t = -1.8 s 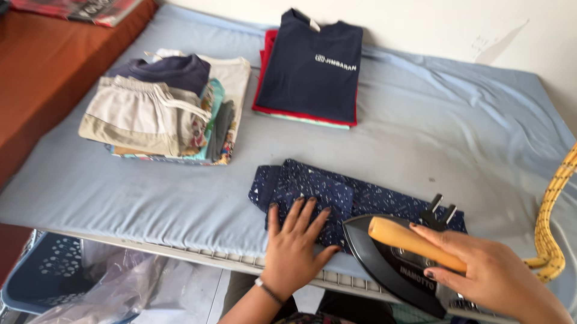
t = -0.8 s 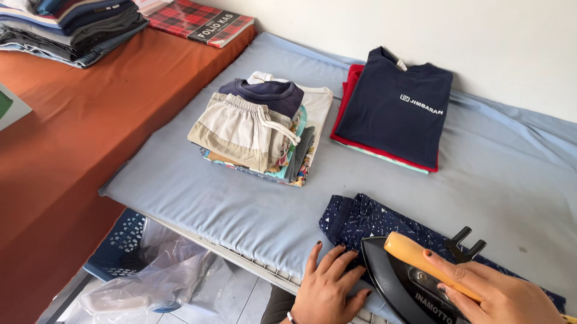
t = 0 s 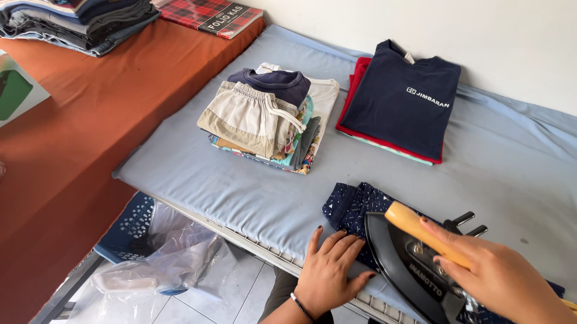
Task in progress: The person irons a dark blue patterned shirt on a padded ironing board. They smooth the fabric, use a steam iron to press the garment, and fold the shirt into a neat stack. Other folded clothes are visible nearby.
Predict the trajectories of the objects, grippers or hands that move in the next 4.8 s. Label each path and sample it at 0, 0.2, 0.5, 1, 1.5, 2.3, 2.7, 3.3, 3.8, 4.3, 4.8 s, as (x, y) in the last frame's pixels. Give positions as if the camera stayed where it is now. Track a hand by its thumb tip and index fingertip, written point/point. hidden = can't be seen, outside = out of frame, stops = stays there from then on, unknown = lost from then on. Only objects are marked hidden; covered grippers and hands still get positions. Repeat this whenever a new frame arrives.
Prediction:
black steam iron with wooden handle: (421, 257) (418, 273) (415, 267) (396, 249) (404, 257) (404, 260) (389, 237) (397, 263) (385, 234) (405, 264) (387, 231)
left hand: (371, 276)/(361, 240) (376, 279)/(362, 239) (377, 279)/(360, 229) (376, 278)/(361, 229) (377, 277)/(358, 233) (378, 281)/(357, 230) (376, 281)/(357, 227) (375, 283)/(358, 230) (377, 281)/(361, 229) (376, 281)/(356, 233) (375, 276)/(349, 226)
right hand: (441, 267)/(429, 223) (441, 289)/(426, 240) (431, 276)/(418, 229) (406, 247)/(399, 203) (419, 261)/(412, 215) (416, 270)/(413, 221) (400, 239)/(394, 194) (411, 273)/(407, 226) (395, 234)/(389, 188) (416, 269)/(411, 216) (399, 229)/(392, 184)

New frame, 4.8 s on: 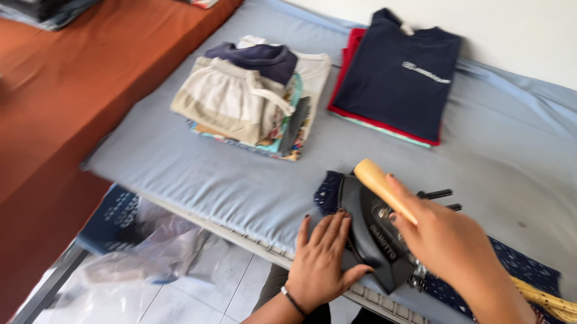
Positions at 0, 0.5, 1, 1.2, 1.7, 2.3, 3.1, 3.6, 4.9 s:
black steam iron with wooden handle: (385, 221) (403, 205) (407, 222) (399, 200) (427, 256) (511, 316) outside outside outside
left hand: (371, 269)/(344, 216) (376, 263)/(349, 213) (375, 265)/(348, 215) (374, 265)/(346, 214) (365, 254)/(343, 208) (412, 249)/(411, 211) (412, 250)/(411, 211) (413, 256)/(409, 216) (424, 253)/(417, 208)
right hand: (398, 220)/(391, 171) (409, 209)/(407, 168) (423, 227)/(422, 185) (411, 200)/(411, 159) (456, 272)/(454, 216) outside/(568, 276) outside (537, 286)/(546, 287) (552, 310)/outside

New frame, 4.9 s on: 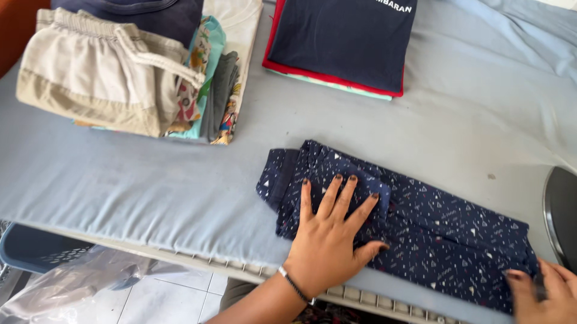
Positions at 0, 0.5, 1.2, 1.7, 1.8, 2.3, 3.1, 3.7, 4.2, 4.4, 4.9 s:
black steam iron with wooden handle: (566, 214) (566, 214) (566, 214) (566, 214) (566, 214) (566, 214) (566, 214) (552, 238) (491, 252) (445, 249) (420, 204)
dark blue patterned shirt: (397, 225) (413, 232) (340, 220) (341, 222) (339, 223) (332, 222) (400, 251) (390, 230) stops
left hand: (382, 247)/(372, 195) (381, 245)/(370, 195) (318, 195)/(328, 174) (315, 225)/(298, 162) (314, 217)/(308, 173) (299, 193)/(296, 183) (390, 214)/(410, 177) (410, 277)/(395, 209) (409, 271)/(390, 208) (410, 269)/(390, 204) (408, 265)/(385, 200)
right hand: (509, 269)/(535, 256) (531, 271)/(537, 263) (356, 266)/(377, 205) (368, 273)/(355, 231) (366, 273)/(352, 232) (337, 246)/(339, 199) (481, 296)/(502, 259) outside (574, 292)/outside (496, 273)/(492, 224) (458, 205)/(456, 161)

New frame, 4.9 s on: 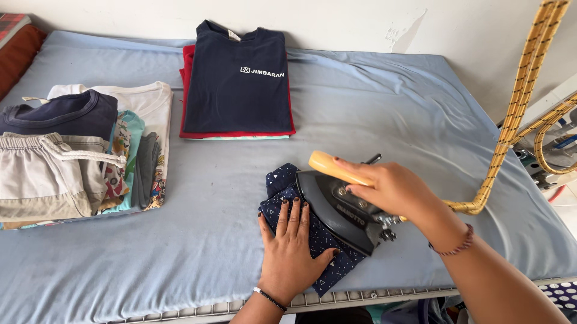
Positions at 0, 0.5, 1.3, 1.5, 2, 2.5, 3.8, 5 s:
black steam iron with wooden handle: (345, 202) (353, 208) (348, 193) (378, 205) (386, 271) (353, 274) (332, 230) (383, 208)
left hand: (334, 251)/(302, 204) (335, 252)/(303, 202) (336, 252)/(302, 204) (326, 242)/(301, 203) (280, 199)/(289, 185) (277, 196)/(289, 185) (262, 195)/(266, 181) (268, 197)/(264, 173)
right hand: (349, 190)/(335, 158) (359, 201)/(339, 169) (352, 179)/(337, 146) (384, 195)/(373, 159) (407, 272)/(391, 228) (360, 279)/(331, 225) (331, 224)/(307, 188) (390, 197)/(379, 160)

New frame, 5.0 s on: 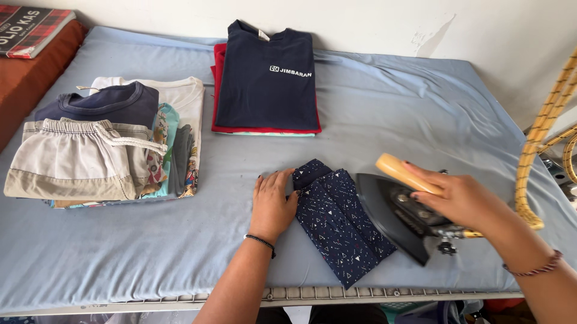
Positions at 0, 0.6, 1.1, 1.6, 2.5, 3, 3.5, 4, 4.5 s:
black steam iron with wooden handle: (408, 209) (447, 208) stops
dark blue patterned shirt: (341, 223) (345, 227) (338, 146) (348, 216) (354, 218) (360, 214) (357, 214) (352, 209) (352, 209)
left hand: (294, 193)/(292, 169) (291, 184)/(284, 166) (213, 178)/(214, 159) (300, 198)/(297, 184) (329, 196)/(325, 193) (332, 197)/(332, 179) (330, 196)/(328, 184) (324, 192)/(325, 175) (338, 203)/(322, 172)
right hand: (415, 198)/(407, 162) (359, 296)/(344, 271) (393, 128)/(385, 127) (393, 242)/(391, 211) (339, 181)/(331, 172) (340, 170)/(344, 162) (328, 170)/(329, 167) (330, 195)/(334, 164) (439, 195)/(452, 163)

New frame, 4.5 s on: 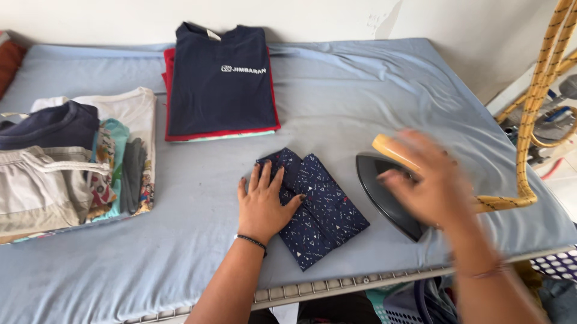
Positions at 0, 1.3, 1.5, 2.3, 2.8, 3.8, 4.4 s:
black steam iron with wooden handle: (403, 187) (343, 192) (356, 203) (380, 219) (332, 249) (354, 249) (331, 173)
left hand: (298, 198)/(279, 168) (297, 200)/(278, 166) (298, 199)/(279, 165) (278, 179)/(271, 161) (215, 163)/(223, 146) (281, 186)/(272, 170) (287, 195)/(288, 173)
right hand: (387, 178)/(395, 144) (353, 181)/(338, 153) (366, 193)/(351, 163) (387, 220)/(379, 183) (333, 250)/(311, 209) (367, 250)/(351, 206) (331, 158)/(324, 133)

